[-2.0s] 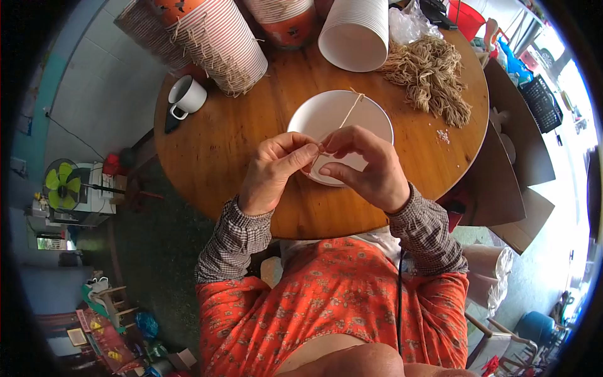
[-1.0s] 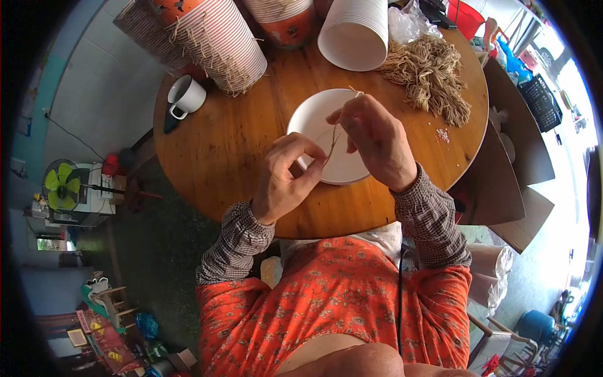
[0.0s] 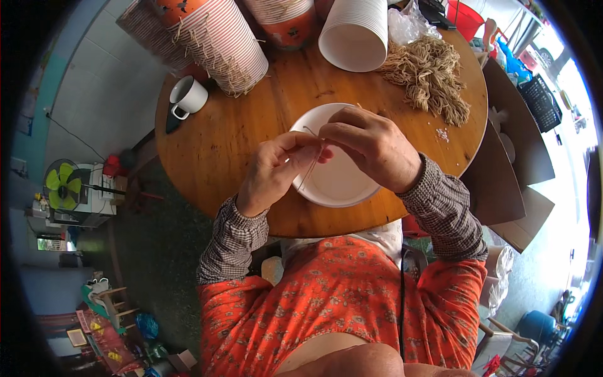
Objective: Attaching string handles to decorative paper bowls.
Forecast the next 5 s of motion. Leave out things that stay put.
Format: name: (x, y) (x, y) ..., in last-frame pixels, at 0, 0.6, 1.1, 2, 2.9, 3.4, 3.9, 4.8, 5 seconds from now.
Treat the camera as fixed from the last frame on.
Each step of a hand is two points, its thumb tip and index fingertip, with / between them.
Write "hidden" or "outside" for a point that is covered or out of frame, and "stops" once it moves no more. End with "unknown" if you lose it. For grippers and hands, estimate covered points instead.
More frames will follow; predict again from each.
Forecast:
orange Halloween paper bucket: (337, 158) (337, 154) (340, 150) (344, 125) (307, 108) (305, 108) (292, 104) (243, 97) (243, 97)
tan twine string: (319, 143) (331, 144) (347, 131) (390, 117) (353, 95) (341, 130) (314, 132) hidden hidden
left hand: (317, 152)/(322, 141) (326, 151)/(329, 150) (321, 174)/(313, 172) (321, 175)/(320, 167) (293, 152)/(300, 146) (283, 143)/(286, 135) (270, 133)/(268, 128) (225, 135)/(216, 131) (256, 116)/(252, 109)
right hand: (335, 143)/(326, 136) (345, 141)/(342, 135) (374, 102)/(376, 97) (409, 110)/(409, 104) (352, 111)/(350, 94) (352, 136)/(347, 132) (341, 146)/(333, 125) (371, 88)/(372, 82) (380, 61)/(385, 56)

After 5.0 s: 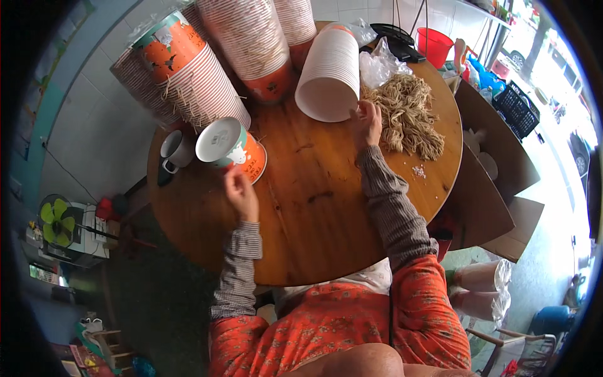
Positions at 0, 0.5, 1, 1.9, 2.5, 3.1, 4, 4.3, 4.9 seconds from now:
orange Halloween paper bucket: (327, 99) (321, 97) (304, 113) (298, 156) (298, 156) (301, 131) stops
tan twine string: hidden hidden hidden hidden (396, 118) (306, 164) (338, 160) stops
left hand: (242, 172)/(239, 165) (275, 169)/(277, 163) (273, 169)/(263, 159) (272, 178)/(261, 162) (268, 178)/(259, 160) (290, 193)/(295, 180) (292, 182)/(296, 191) (286, 180)/(291, 190) (289, 181)/(293, 187)
right hand: (354, 109)/(359, 104) (346, 83)/(349, 81) (344, 100)/(332, 75) (343, 146)/(337, 137) (383, 122)/(388, 124) (299, 172)/(290, 152) (299, 188)/(297, 183) stops

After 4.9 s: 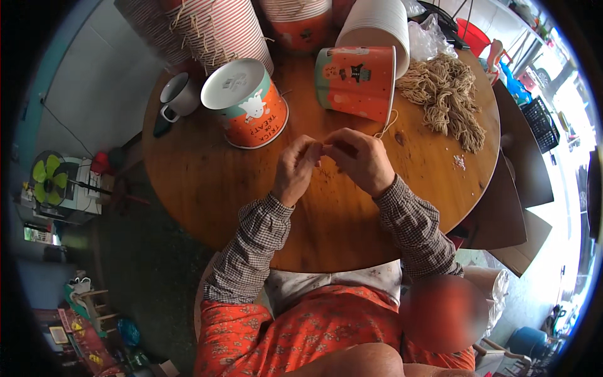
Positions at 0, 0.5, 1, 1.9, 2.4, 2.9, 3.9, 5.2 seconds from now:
orange Halloween paper bucket: (356, 83) (356, 83) (355, 72) (339, 92) (337, 97) (341, 99) (350, 94) (341, 102)
tan twine string: (385, 127) (383, 128) (382, 138) (364, 135) (373, 152) (395, 127) (387, 136) (388, 132)
left hand: (320, 144)/(322, 152) (320, 146)/(315, 138) (300, 123)/(274, 101) (323, 124)/(317, 111) (333, 134)/(332, 120) (325, 137)/(329, 128) (335, 137)/(327, 132) (330, 141)/(327, 120)
right hand: (331, 148)/(330, 143) (362, 126)/(362, 122) (383, 126)/(386, 122) (349, 134)/(352, 133) (357, 140)/(364, 136) (353, 140)/(349, 132) (343, 143)/(346, 137) (340, 146)/(349, 135)

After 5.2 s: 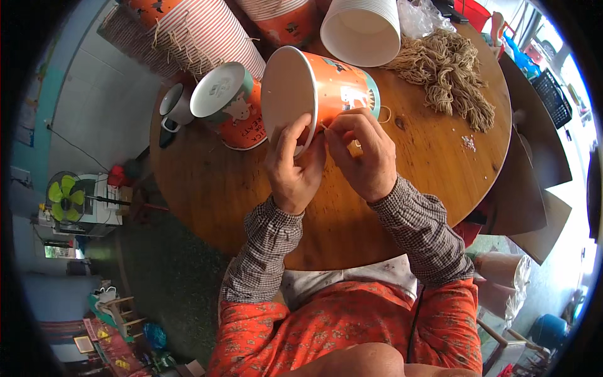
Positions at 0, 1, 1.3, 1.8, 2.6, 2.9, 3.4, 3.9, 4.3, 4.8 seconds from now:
orange Halloween paper bucket: (316, 93) (279, 101) stops
tan twine string: (377, 119) (372, 114) (370, 114) (366, 119) (335, 130) (343, 129) (338, 129) (337, 127) (341, 124) (336, 133)
left hand: (318, 135)/(308, 114) (311, 138)/(310, 136) (322, 134)/(327, 127) (317, 127)/(317, 110) (323, 128)/(322, 116) (327, 133)/(328, 122) (322, 133)/(320, 121) (317, 130)/(318, 122) (318, 131)/(321, 137) (330, 138)/(332, 126)
right hand: (328, 140)/(335, 127) (330, 127)/(338, 119) (331, 135)/(335, 123) (340, 150)/(344, 141) (338, 131)/(345, 135) (347, 132)/(351, 129) (346, 130)/(348, 125) (346, 128)/(344, 124) (350, 124)/(353, 117) (343, 138)/(339, 128)

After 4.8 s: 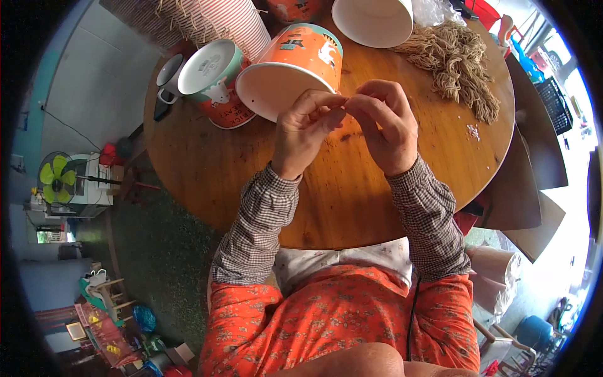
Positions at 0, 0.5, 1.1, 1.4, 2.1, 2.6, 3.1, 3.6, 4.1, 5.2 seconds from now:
left hand: (339, 110)/(342, 98) (324, 100)/(327, 106) (337, 110)/(343, 103) (329, 105)/(337, 104) (333, 105)/(331, 101) (333, 110)/(330, 105) (329, 102)/(331, 104) (325, 102)/(336, 105) (329, 108)/(336, 103) (345, 114)/(344, 104)
right hand: (353, 111)/(351, 99) (365, 101)/(364, 92) (353, 113)/(348, 105) (352, 108)/(347, 96) (347, 114)/(348, 106) (348, 111)/(348, 104) (346, 112)/(345, 103) (341, 115)/(341, 105) (346, 112)/(346, 101) (359, 100)/(354, 99)

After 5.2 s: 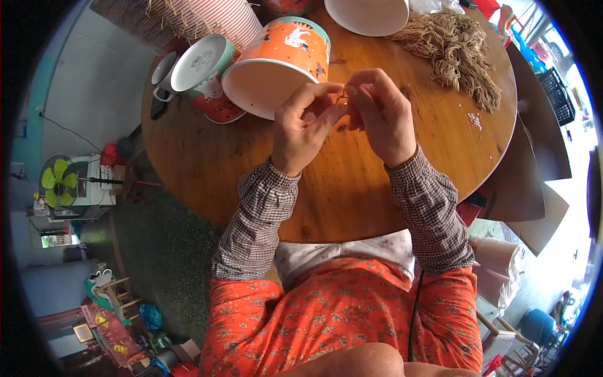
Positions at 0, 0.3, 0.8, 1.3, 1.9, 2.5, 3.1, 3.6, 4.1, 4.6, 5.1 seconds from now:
orange Halloween paper bucket: (278, 66) (278, 66) (275, 65) (281, 71) (311, 70) (327, 67) (377, 56) (335, 36) (307, 66) (301, 70) (303, 70)
tan twine string: (343, 96) (342, 105) (356, 96) (382, 101) (411, 70) (334, 99) (386, 119) (362, 83) (365, 77) (340, 99) (338, 101)
left hand: (340, 104)/(338, 93) (338, 105)/(333, 97) (301, 84)/(299, 78) (313, 86)/(306, 86) (344, 106)/(350, 115) (316, 94)/(310, 90) (342, 110)/(345, 82) (342, 110)/(355, 96) (321, 96)/(319, 84) (332, 105)/(319, 107) (324, 102)/(319, 96)
right hand: (353, 88)/(348, 87) (345, 99)/(350, 84) (386, 95)/(389, 76) (446, 110)/(433, 110) (459, 57)/(452, 45) (352, 102)/(349, 94) (369, 84)/(369, 81) (368, 92)/(367, 81) (372, 80)/(369, 75) (351, 101)/(347, 98) (344, 109)/(342, 96)

